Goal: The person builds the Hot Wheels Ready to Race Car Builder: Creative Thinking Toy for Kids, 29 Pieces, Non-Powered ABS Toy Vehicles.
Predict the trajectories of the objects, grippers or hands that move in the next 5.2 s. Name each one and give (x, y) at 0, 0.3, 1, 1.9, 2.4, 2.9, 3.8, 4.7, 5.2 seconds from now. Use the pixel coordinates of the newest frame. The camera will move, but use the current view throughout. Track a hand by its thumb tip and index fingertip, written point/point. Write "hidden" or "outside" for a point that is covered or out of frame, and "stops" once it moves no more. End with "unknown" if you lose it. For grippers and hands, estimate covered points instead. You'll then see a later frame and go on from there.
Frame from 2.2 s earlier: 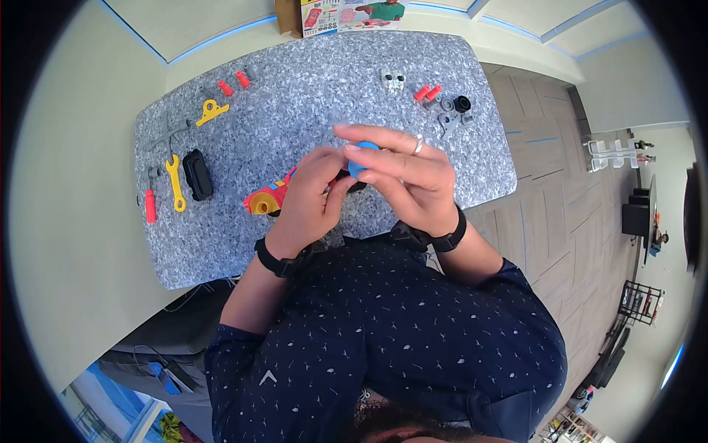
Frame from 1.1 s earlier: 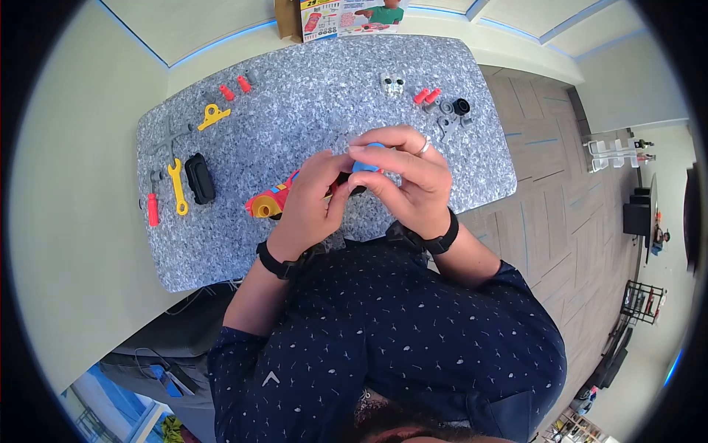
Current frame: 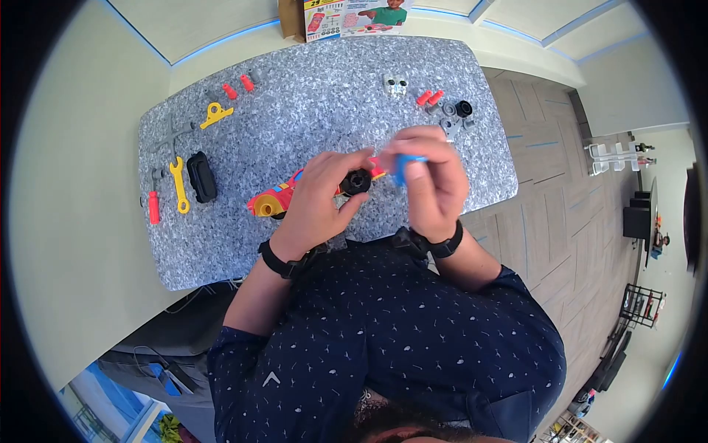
red and yellow toy car: (315, 186) (320, 185) (322, 184) (351, 180) (354, 179) (354, 183) (354, 184) (358, 177) (358, 177)
blue screwdriver: (406, 167) (399, 170) (470, 129) (437, 148) (337, 213) (468, 136) (459, 104) (329, 203) (332, 210)
black toy wheel: (464, 109) (464, 109) (464, 109) (403, 138) (297, 213) (307, 210) (307, 213) (300, 214) (298, 214)
gray hubcap ring: (448, 110) (448, 110) (448, 110) (448, 110) (448, 110) (448, 110) hidden (311, 211) (308, 213)
left hand: (364, 197)/(367, 153) (364, 195)/(366, 142) (290, 212)/(283, 179) (327, 205)/(321, 175) (329, 215)/(312, 172) (330, 219)/(321, 182) (322, 223)/(322, 191) (321, 226)/(314, 186) (321, 223)/(312, 179)
right hand: (401, 166)/(394, 148) (389, 176)/(376, 154) (448, 132)/(457, 108) (405, 161)/(408, 125) (317, 230)/(317, 208) (447, 132)/(457, 119) (452, 103)/(456, 97) (317, 206)/(308, 195) (311, 219)/(306, 199)

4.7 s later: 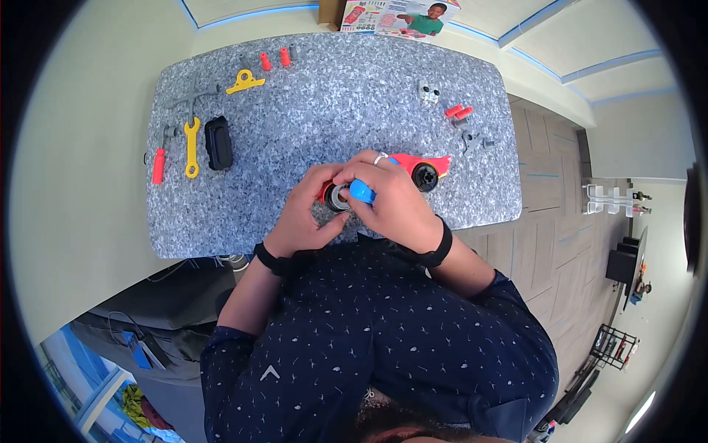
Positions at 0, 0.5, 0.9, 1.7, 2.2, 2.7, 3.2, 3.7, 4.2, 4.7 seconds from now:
red and yellow toy car: (389, 173) (390, 173) (389, 176) (378, 178) (381, 172) (419, 169) (404, 168) (378, 193) (409, 168) (370, 174)
blue screwdriver: (362, 193) (364, 199) (375, 200) (470, 148) (360, 193) (362, 193) (334, 199) (344, 199) (331, 198) (334, 195)
black toy wheel: (335, 198) (334, 198) (338, 197) (329, 194) (328, 196) (327, 194) (320, 197) (322, 197) hidden hidden
gray plastic screw: (457, 123) (457, 123) (457, 123) (456, 135) (331, 197) (329, 193) hidden hidden hidden hidden
left hand: (342, 215)/(345, 173) (344, 211)/(344, 166) (345, 210)/(347, 167) (347, 214)/(347, 168) (349, 218)/(345, 173) (352, 218)/(340, 177) (339, 205)/(331, 179) (336, 202)/(340, 182) (335, 210)/(340, 190) (337, 206)/(343, 187)
right hand: (348, 194)/(342, 181) (340, 205)/(340, 184) (347, 211)/(349, 181) (445, 142)/(454, 124) (334, 199)/(331, 184) (381, 200)/(344, 176) (342, 207)/(307, 180) (340, 212)/(328, 185) (338, 221)/(333, 206) (333, 216)/(327, 195)

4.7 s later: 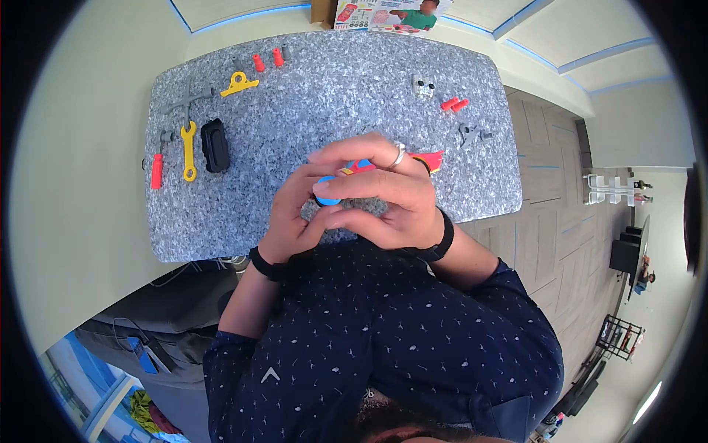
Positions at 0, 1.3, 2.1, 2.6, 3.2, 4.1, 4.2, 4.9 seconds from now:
red and yellow toy car: (365, 169) (406, 161) (375, 171) (300, 134) (283, 140) (278, 135) stops
blue screwdriver: (327, 192) (335, 195) (473, 143) (464, 136) (366, 193) (457, 128) (457, 129) (478, 137)
black toy wheel: hidden hidden hidden (358, 177) (349, 144) (337, 146) stops
gray toy bumper: (465, 134) (465, 134) (465, 134) (450, 134) (345, 175) (337, 176) (336, 176) (331, 174)
gray plastic screw: (486, 135) (486, 135) (486, 135) (486, 135) (486, 135) (486, 135) (486, 135) (470, 129)
left hand: (333, 204)/(339, 184) (334, 206)/(340, 182) (354, 199)/(352, 159) (311, 169)/(289, 131) (325, 175)/(291, 140) (314, 177)/(278, 139) stops
right hand: (327, 213)/(320, 192) (331, 215)/(329, 198) (463, 141)/(474, 128) (446, 139)/(456, 126) (341, 190)/(344, 167) (446, 129)/(455, 115) (446, 129)/(456, 117) (463, 135)/(472, 125)

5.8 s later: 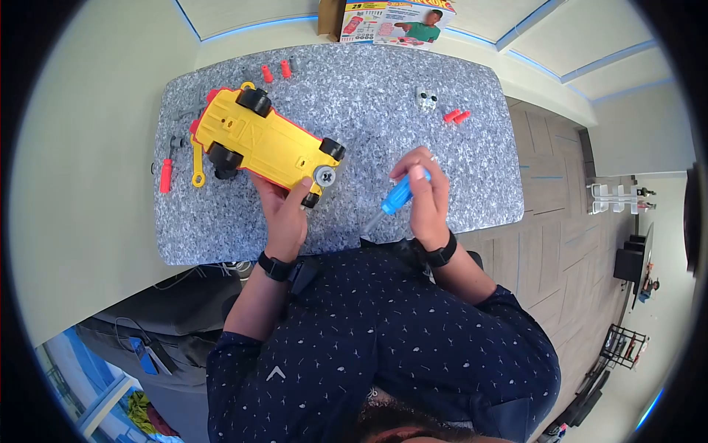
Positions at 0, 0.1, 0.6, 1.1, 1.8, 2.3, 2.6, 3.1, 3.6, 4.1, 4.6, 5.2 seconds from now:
red and yellow toy car: (265, 144) (262, 143) (256, 139) (266, 133) (276, 134) (260, 157) (291, 171) (337, 162) (346, 166) (345, 166) (344, 165) (350, 168)
blue screwdriver: (398, 196) (399, 181) (370, 180) (367, 185) (360, 194) (378, 203) (393, 189) (427, 179) (424, 188) (425, 104) (419, 100) (382, 132)
black toy wheel: (332, 148) (328, 146) (326, 144) (327, 144) (336, 149) (337, 157) (376, 187) (408, 179) hidden hidden hidden hidden
gray hubcap ring: hidden hidden hidden hidden hidden hidden (380, 186) (409, 180) hidden hidden hidden hidden
chrome toy engine: (427, 100) (427, 100) (427, 100) (427, 100) (427, 100) (427, 100) (427, 100) (427, 100) (427, 100) (419, 106) (412, 111) (320, 160)
left hand: (308, 182)/(261, 150) (304, 179)/(256, 151) (304, 180)/(260, 153) (309, 181)/(272, 157) (313, 184)/(295, 161) (298, 186)/(285, 163) (316, 206)/(303, 169) (314, 209)/(289, 138) (324, 210)/(298, 147) (306, 199)/(283, 148) (297, 188)/(267, 138) (318, 177)/(318, 144)
right hand: (401, 170)/(399, 172) (396, 177)/(397, 172) (372, 193)/(374, 178) (366, 181)/(376, 160) (360, 186)/(358, 189) (371, 187)/(363, 183) (362, 207)/(366, 168) (411, 182)/(404, 158) (409, 190)/(403, 179) (423, 109)/(424, 95) (407, 111)/(420, 99) (356, 139)/(361, 133)

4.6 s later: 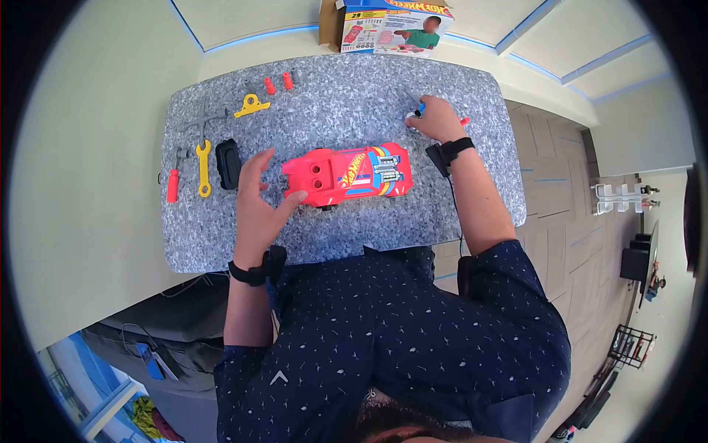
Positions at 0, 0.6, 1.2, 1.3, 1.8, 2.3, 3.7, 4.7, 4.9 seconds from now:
red and yellow toy car: (346, 175) (352, 178) (358, 174) (359, 175) (360, 178) (360, 178) (360, 178) (360, 178) (350, 188)
blue screwdriver: (419, 109) (382, 142) (460, 117) (453, 113) (405, 143) (394, 135) (323, 147) (316, 145) (317, 144)
chrome toy engine: (413, 120) (328, 170) (333, 175) (334, 175) (347, 178) stops
red plastic screw: (451, 123) (451, 123) (449, 123) (439, 126) (358, 152) (320, 166) hidden hidden hidden
left hand: (301, 198)/(271, 150) (321, 187)/(320, 155) (319, 196)/(319, 159) (320, 197)/(320, 159) (338, 187)/(328, 149) (320, 170)/(326, 146) (317, 167)/(317, 149) (316, 170)/(317, 151) (332, 184)/(323, 159)
right hand: (408, 119)/(420, 107) (356, 149)/(362, 144) (450, 116)/(457, 106) (449, 118)/(453, 106) (371, 150)/(372, 143) (390, 146)/(387, 121) (311, 166)/(312, 140) (314, 158)/(305, 133) (315, 157)/(308, 132)

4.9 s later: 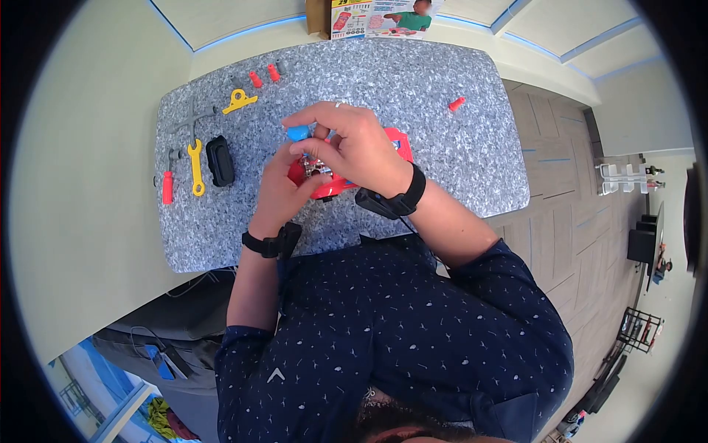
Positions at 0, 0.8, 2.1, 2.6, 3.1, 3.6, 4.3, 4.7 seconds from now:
red and yellow toy car: (337, 177) (356, 162) (339, 175) (341, 169) (347, 164) (348, 163) (350, 165) (344, 171)
blue screwdriver: (299, 134) (479, 94) (324, 152) (311, 162) (310, 155) (305, 155) (308, 158) (331, 144)
red plastic screw: (456, 104) (456, 104) (319, 172) hidden hidden hidden hidden (319, 168)
left hand: (322, 174)/(311, 149) (328, 183)/(326, 141) (324, 179)/(316, 162) (315, 176)/(311, 164) (314, 173)/(312, 153) (313, 175)/(314, 154) (327, 182)/(312, 153) (327, 187)/(316, 153)
right hand: (298, 148)/(288, 123) (463, 94)/(476, 87) (337, 145)/(307, 137) (316, 168)/(293, 152) (308, 168)/(303, 143) (314, 169)/(308, 151) (312, 173)/(298, 152) (331, 152)/(327, 122)

